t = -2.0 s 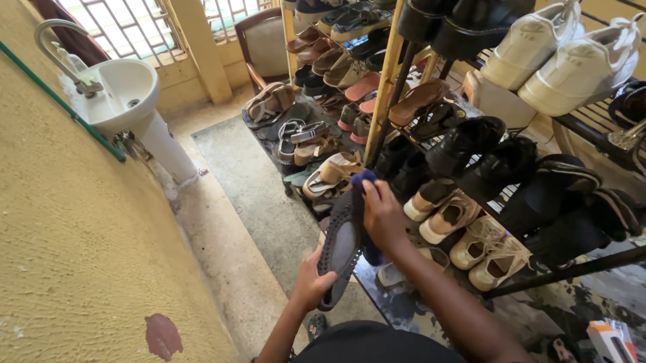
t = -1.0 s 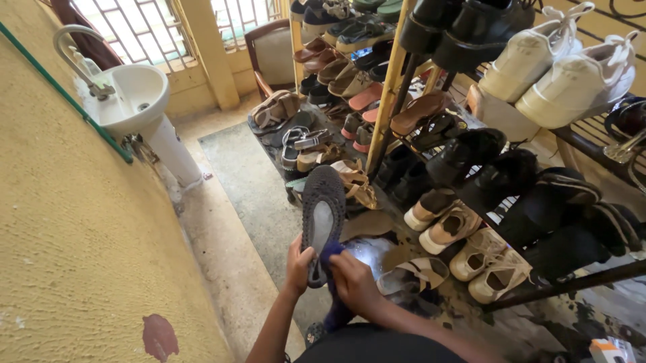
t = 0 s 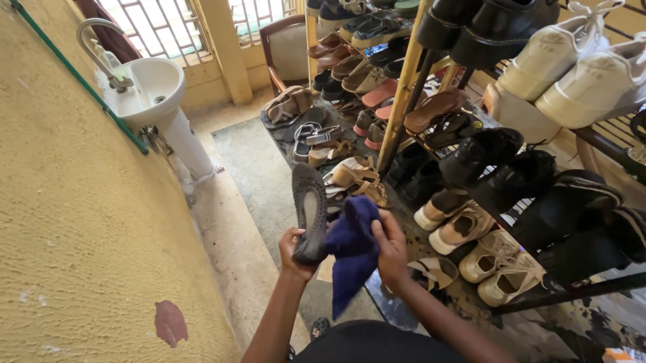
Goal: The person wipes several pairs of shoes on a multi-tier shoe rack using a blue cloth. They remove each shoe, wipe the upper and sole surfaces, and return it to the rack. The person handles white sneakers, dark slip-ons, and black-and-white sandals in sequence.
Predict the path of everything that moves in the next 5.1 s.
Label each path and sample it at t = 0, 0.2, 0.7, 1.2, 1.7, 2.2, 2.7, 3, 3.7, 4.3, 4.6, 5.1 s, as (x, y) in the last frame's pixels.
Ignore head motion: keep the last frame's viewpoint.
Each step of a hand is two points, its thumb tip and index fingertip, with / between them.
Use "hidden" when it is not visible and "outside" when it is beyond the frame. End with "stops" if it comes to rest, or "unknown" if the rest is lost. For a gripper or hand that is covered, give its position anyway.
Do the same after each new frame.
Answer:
dark perforated slip-on shoe: (310, 212) (309, 193) (299, 208) (307, 203) (313, 217) (316, 213) (315, 211) (317, 220) (347, 226) (309, 234) (299, 236) (310, 237)
blue cloth: (353, 247) (325, 238) (353, 267) (339, 262) (348, 266) (330, 255) (330, 250) (383, 262) (352, 257) (358, 281) (338, 275) (348, 304)
left hand: (301, 228)/(321, 221) (302, 224)/(315, 227) (294, 221)/(301, 214) (309, 227)/(316, 224) (314, 229)/(324, 224) (320, 231)/(328, 226) (318, 229)/(325, 224) (309, 231)/(319, 225) (338, 237)/(337, 232) (309, 254)/(312, 245) (307, 261)/(302, 238) (313, 258)/(302, 238)
right hand: (372, 221)/(364, 213) (319, 266)/(325, 229) (356, 239)/(355, 238) (328, 267)/(334, 235) (348, 258)/(351, 237) (336, 268)/(334, 248) (332, 256)/(334, 242) (347, 285)/(342, 272) (352, 260)/(351, 240) (344, 247)/(347, 245) (318, 276)/(328, 255) (338, 263)/(333, 258)

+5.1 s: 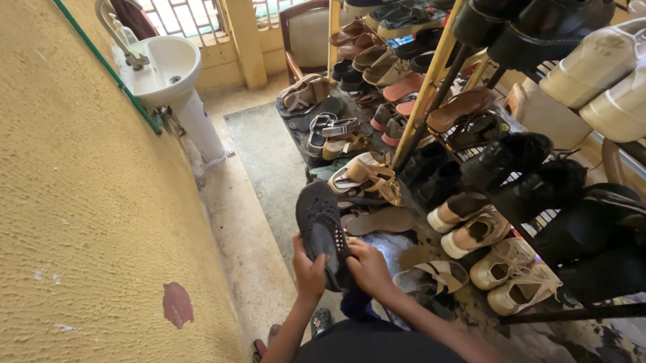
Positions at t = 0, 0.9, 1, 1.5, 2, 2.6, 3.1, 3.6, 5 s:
dark perforated slip-on shoe: (322, 232) (304, 224) (303, 224) (308, 230) (300, 213) (293, 218) (342, 221) (357, 230) (359, 246)
blue cloth: (355, 302) (376, 274) (375, 274) (347, 305) (321, 231) (321, 255) (352, 228) (362, 250) (378, 272)
left hand: (323, 253)/(313, 232) (311, 233)/(307, 224) (320, 230)/(296, 227) (312, 229)/(311, 224) (311, 222)/(309, 214) (307, 220)/(289, 211) (348, 252)/(320, 217) (353, 260)/(334, 215) (351, 244)/(355, 224)
right hand: (348, 260)/(343, 255) (334, 276)/(337, 268) (329, 277)/(336, 267) (337, 269)/(338, 260) (324, 259)/(314, 225) (333, 281)/(322, 270) (361, 245)/(343, 229) (363, 270)/(353, 254) (373, 263)/(389, 245)

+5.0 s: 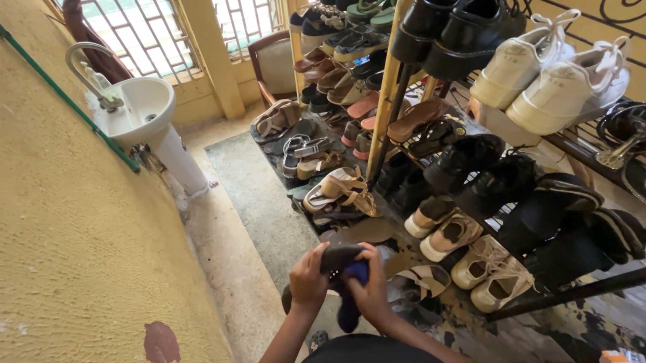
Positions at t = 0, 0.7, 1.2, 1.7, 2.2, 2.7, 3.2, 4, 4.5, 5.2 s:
dark perforated slip-on shoe: (331, 261) (327, 261) (312, 254) (322, 268) (320, 254) (317, 288) (278, 258) (301, 264) (305, 254) (324, 269)
blue cloth: (352, 284) (346, 251) (354, 244) (322, 244) (326, 229) (309, 235) (342, 277) (314, 255) (315, 251) (314, 259)
left hand: (324, 260)/(324, 240) (328, 263)/(325, 241) (304, 253)/(297, 232) (317, 253)/(312, 244) (316, 251)/(311, 239) (311, 254)/(307, 238) (262, 247)/(261, 226) (292, 247)/(289, 234) (303, 249)/(283, 237) (313, 250)/(309, 233)
right hand: (347, 276)/(359, 256) (346, 249)/(340, 231) (343, 251)/(343, 239) (325, 251)/(315, 239) (325, 239)/(317, 228) (311, 247)/(304, 233) (341, 254)/(339, 248) (312, 273)/(305, 259) (312, 267)/(304, 252) (327, 253)/(322, 228)

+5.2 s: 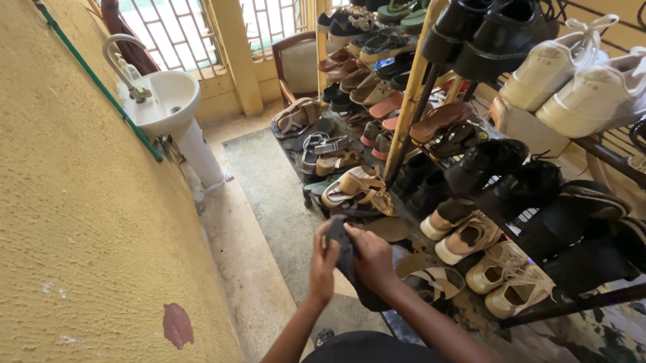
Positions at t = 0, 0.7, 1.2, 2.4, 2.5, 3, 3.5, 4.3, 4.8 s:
dark perforated slip-on shoe: (347, 260) (326, 261) (332, 262) (316, 244) (320, 244) (303, 234) (332, 227) (424, 268) (434, 281)
blue cloth: (338, 249) (336, 257) (340, 248) (335, 282) (336, 285) (372, 280) (382, 284) (455, 344) (455, 344)
left hand: (338, 240)/(334, 224) (303, 231)/(320, 227) (304, 233)/(323, 227) (299, 222)/(319, 204) (308, 226)/(323, 205) (292, 234)/(299, 203) (347, 233)/(342, 208) (438, 223)/(449, 225) (438, 230)/(439, 243)
right hand: (351, 244)/(349, 219) (344, 277)/(337, 261) (337, 264)/(330, 253) (340, 282)/(331, 269) (340, 280)/(335, 269) (378, 272)/(375, 260) (386, 281)/(385, 269) (428, 300)/(426, 286) (445, 305)/(443, 292)

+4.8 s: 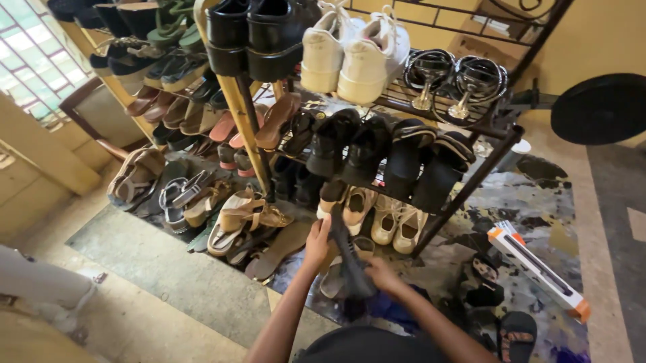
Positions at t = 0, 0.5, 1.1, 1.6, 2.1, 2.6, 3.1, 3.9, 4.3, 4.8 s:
dark perforated slip-on shoe: (349, 257) (359, 201) hidden hidden hidden hidden hidden hidden hidden hidden
left hand: (326, 217)/(334, 226) (315, 239)/(323, 245) (316, 246)/(324, 253) (316, 251)/(323, 256) (327, 263)/(328, 270) (335, 278)/(333, 287) (298, 281)/(296, 287) (244, 298)/(246, 300) (192, 294)/(199, 295) (153, 283)/(164, 283)
right hand: (366, 271)/(360, 261) (360, 196)/(361, 198) (355, 206)/(350, 187) (357, 227)/(362, 224) (388, 267)/(386, 268) (378, 273)/(376, 272) (332, 288)/(330, 280) (354, 267)/(368, 290) (259, 280)/(276, 295) (117, 212)/(130, 239)

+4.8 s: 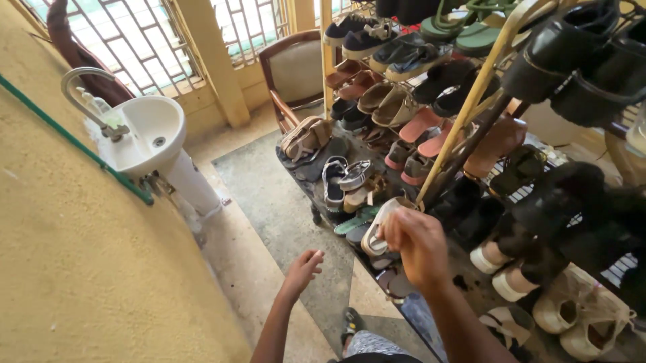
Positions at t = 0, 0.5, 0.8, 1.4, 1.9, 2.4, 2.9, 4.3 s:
black-and-white thong sandal: (334, 184) (332, 181) (333, 188) (329, 192) (339, 213) (363, 260) (413, 299) (469, 319)
black-and-white thong sandal: (357, 174) (355, 176) (355, 182) (362, 185) (379, 200) (439, 262) (453, 315) (498, 307)
left hand: (319, 253)/(323, 256) (336, 201)/(329, 205) (333, 194)/(319, 197) (322, 205)/(324, 207) (331, 242)/(329, 224) (355, 302)/(356, 270) (400, 338)/(405, 300) (452, 356)/(457, 322)
right hand: (402, 210)/(400, 241) (355, 171)/(373, 172) (348, 182)/(371, 175) (363, 196)/(374, 185) (391, 237)/(396, 214) (438, 309)/(446, 283) (441, 341)/(453, 330) outside

